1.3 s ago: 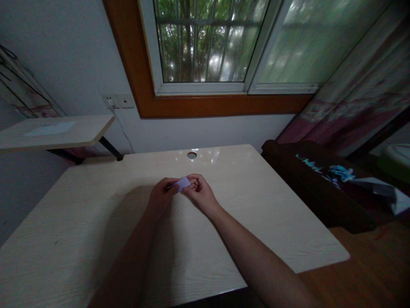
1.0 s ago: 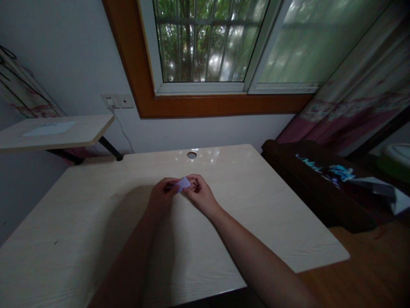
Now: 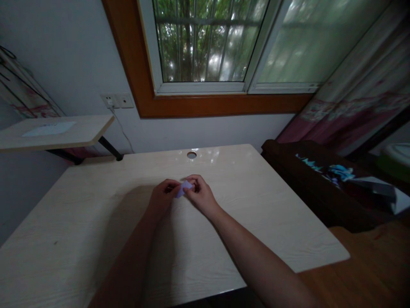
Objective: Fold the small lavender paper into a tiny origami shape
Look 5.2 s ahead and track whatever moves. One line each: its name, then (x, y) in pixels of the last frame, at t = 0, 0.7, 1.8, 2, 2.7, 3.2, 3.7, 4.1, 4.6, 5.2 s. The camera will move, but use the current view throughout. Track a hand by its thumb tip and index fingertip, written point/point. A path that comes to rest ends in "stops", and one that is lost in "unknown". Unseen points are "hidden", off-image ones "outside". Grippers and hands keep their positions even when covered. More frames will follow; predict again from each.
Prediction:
small lavender paper: (184, 187) (183, 189) (179, 184) (179, 184) (180, 190) (180, 190) (180, 192) (180, 194) (174, 188) (176, 187)
left hand: (180, 188)/(179, 186) (181, 189)/(181, 188) (176, 185)/(176, 187) (175, 185)/(176, 186) (179, 186)/(178, 187) (179, 185)/(178, 182) (181, 189)/(180, 182) (180, 187)/(179, 181) (171, 181)/(168, 174) (174, 183)/(172, 177)
right hand: (185, 190)/(187, 180) (186, 189)/(188, 178) (189, 184)/(194, 176) (190, 182)/(193, 176) (184, 190)/(184, 192) stops

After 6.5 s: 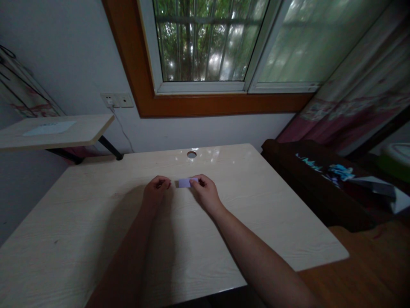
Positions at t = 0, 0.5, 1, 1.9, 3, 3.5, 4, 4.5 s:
small lavender paper: (186, 182) (183, 188) (182, 190) (182, 190) (184, 182) (183, 187) stops
left hand: (170, 182)/(170, 184) (180, 188)/(180, 189) (180, 189)/(179, 191) (179, 187)/(179, 189) (178, 184)/(179, 184) (180, 187)/(179, 182) (180, 186)/(177, 181) (178, 182)/(174, 179)
right hand: (192, 181)/(190, 182) (187, 187)/(186, 187) (187, 188)/(185, 188) (186, 187)/(183, 189) (189, 181)/(186, 180) (188, 184)/(187, 184) (187, 185)/(185, 182) (185, 188)/(181, 181)

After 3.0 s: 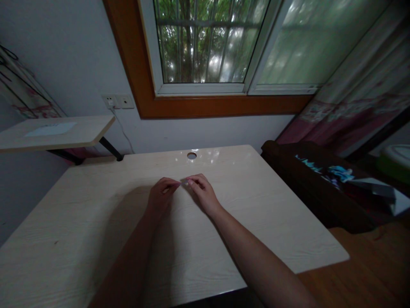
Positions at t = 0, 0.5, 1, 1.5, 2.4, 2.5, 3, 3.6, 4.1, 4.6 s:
right hand: (189, 182)/(186, 181) (188, 185)/(187, 185) (188, 186)/(185, 183) (186, 189)/(181, 182) (185, 190)/(180, 181) (185, 190)/(180, 182) (184, 191)/(179, 182) (186, 188)/(185, 181) (186, 188)/(186, 181) (189, 184)/(188, 180)

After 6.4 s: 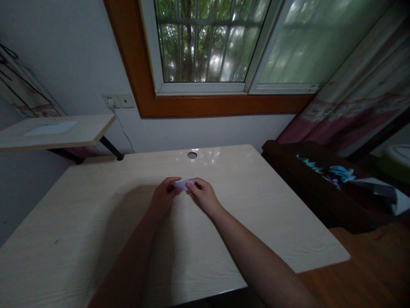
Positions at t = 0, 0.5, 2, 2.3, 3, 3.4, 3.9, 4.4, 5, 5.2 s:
left hand: (181, 189)/(180, 180) (179, 185)/(180, 187) (182, 189)/(183, 191) (180, 187)/(180, 189) (180, 187)/(181, 188) (178, 186)/(179, 188) (175, 183)/(176, 187) (173, 182)/(175, 185) (178, 184)/(178, 179) (178, 183)/(177, 178)

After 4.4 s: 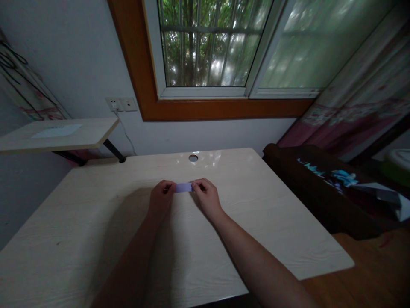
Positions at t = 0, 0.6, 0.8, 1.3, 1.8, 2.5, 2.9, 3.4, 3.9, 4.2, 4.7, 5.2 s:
left hand: (174, 185)/(176, 188) (180, 187)/(180, 182) (179, 186)/(178, 181) (174, 185)/(175, 181) (172, 184)/(173, 181) (185, 192)/(184, 184) (185, 193)/(184, 183) (185, 194)/(184, 184) (184, 192)/(182, 184) stops

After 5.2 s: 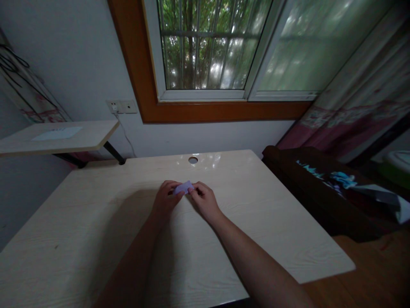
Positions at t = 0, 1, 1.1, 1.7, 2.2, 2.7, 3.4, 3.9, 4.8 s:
left hand: (183, 192)/(181, 187) (177, 187)/(177, 189) (177, 187)/(176, 188) (174, 189)/(180, 187) (182, 194)/(182, 190) (182, 193)/(180, 192) stops
right hand: (190, 189)/(188, 192) (191, 188)/(190, 190) (191, 187)/(190, 189) (193, 186)/(194, 183) (193, 186)/(191, 182) (189, 190)/(188, 191) (189, 191)/(192, 188) (190, 189)/(194, 182) (190, 191)/(187, 186)

